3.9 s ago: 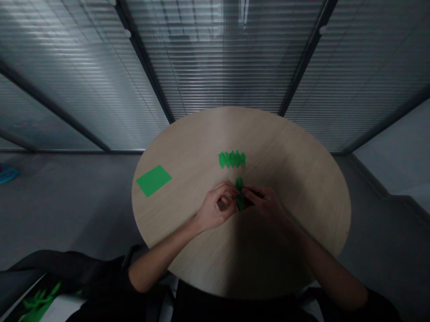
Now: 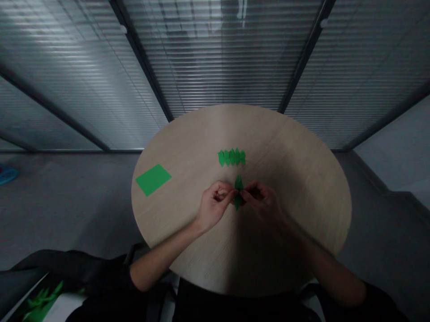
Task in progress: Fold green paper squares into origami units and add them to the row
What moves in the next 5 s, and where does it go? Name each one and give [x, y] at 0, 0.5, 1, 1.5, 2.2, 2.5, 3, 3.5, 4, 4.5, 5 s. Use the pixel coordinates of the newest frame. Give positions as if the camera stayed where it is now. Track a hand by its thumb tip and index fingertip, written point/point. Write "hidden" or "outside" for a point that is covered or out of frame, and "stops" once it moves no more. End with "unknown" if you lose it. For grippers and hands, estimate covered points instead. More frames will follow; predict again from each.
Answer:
left hand: [238, 191]/[232, 194] [238, 191]/[230, 195] [238, 192]/[235, 186] [241, 193]/[236, 197] [243, 194]/[236, 195] [243, 196]/[236, 198] [238, 193]/[233, 192] [236, 194]/[236, 187] [239, 195]/[241, 188] [233, 193]/[229, 179] [235, 195]/[237, 195]

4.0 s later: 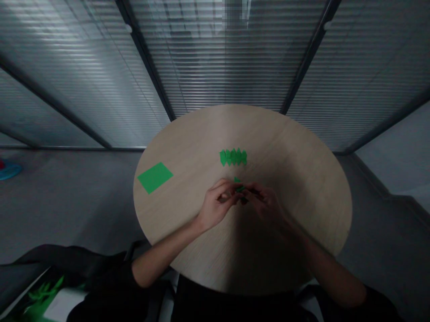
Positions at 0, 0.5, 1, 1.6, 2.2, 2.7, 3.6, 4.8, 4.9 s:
left hand: [240, 195]/[242, 187] [234, 193]/[231, 179] [236, 194]/[238, 194] [236, 196]/[238, 196] [236, 195]/[237, 198] [240, 195]/[236, 196] [241, 193]/[234, 196] [241, 191]/[228, 188] [241, 191]/[229, 188]
right hand: [242, 192]/[239, 192] [243, 193]/[240, 192] [244, 194]/[241, 189] [245, 195]/[240, 189] [245, 194]/[243, 195] [246, 193]/[244, 195] [243, 193]/[247, 195] [242, 190]/[246, 186] [241, 191]/[241, 190]

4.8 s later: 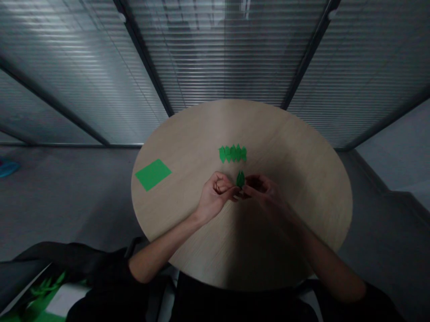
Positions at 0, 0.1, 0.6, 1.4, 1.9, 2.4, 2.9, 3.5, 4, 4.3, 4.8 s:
left hand: [241, 188]/[228, 184] [241, 188]/[228, 184] [243, 187]/[239, 194] [242, 186]/[236, 192] [242, 187]/[236, 195] [240, 187]/[236, 191] [239, 188]/[237, 192] [238, 189]/[237, 193] [240, 186]/[235, 192] [239, 187]/[235, 194] [236, 188]/[236, 190]
right hand: [242, 186]/[246, 182] [241, 187]/[241, 187] [242, 186]/[244, 192] [242, 186]/[243, 192] [241, 186]/[242, 192] [242, 186]/[241, 186] [248, 180]/[247, 182] [247, 183]/[245, 186] [246, 185]/[244, 187] [245, 185]/[243, 187] [244, 184]/[246, 183]

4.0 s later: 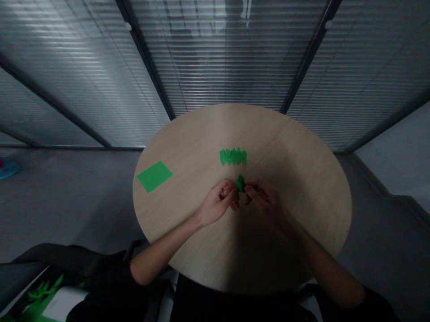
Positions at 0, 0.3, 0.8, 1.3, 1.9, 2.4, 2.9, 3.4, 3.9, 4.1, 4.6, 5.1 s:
folded green paper origami unit: [241, 184] [241, 185] [238, 183] [242, 193] [244, 186] [244, 184] [242, 186] [240, 190] [240, 197] [242, 198] [244, 201] [244, 202]
left hand: [239, 189]/[235, 195] [239, 189]/[235, 197] [236, 191]/[236, 193] [237, 201]/[240, 199] [241, 192]/[235, 199] [240, 191]/[235, 198] [239, 192]/[234, 199] [238, 187]/[236, 188] [241, 190]/[236, 192] [235, 184]/[241, 186] [237, 194]/[235, 189] [235, 195]/[233, 196]
right hand: [246, 187]/[244, 190] [245, 187]/[243, 190] [244, 187]/[245, 185] [242, 200]/[239, 195] [242, 192]/[243, 192] [244, 189]/[243, 188] [247, 187]/[244, 189] [244, 192]/[241, 193] [239, 197]/[240, 197] [241, 195]/[240, 198] [241, 197]/[240, 201] [239, 199]/[241, 200]

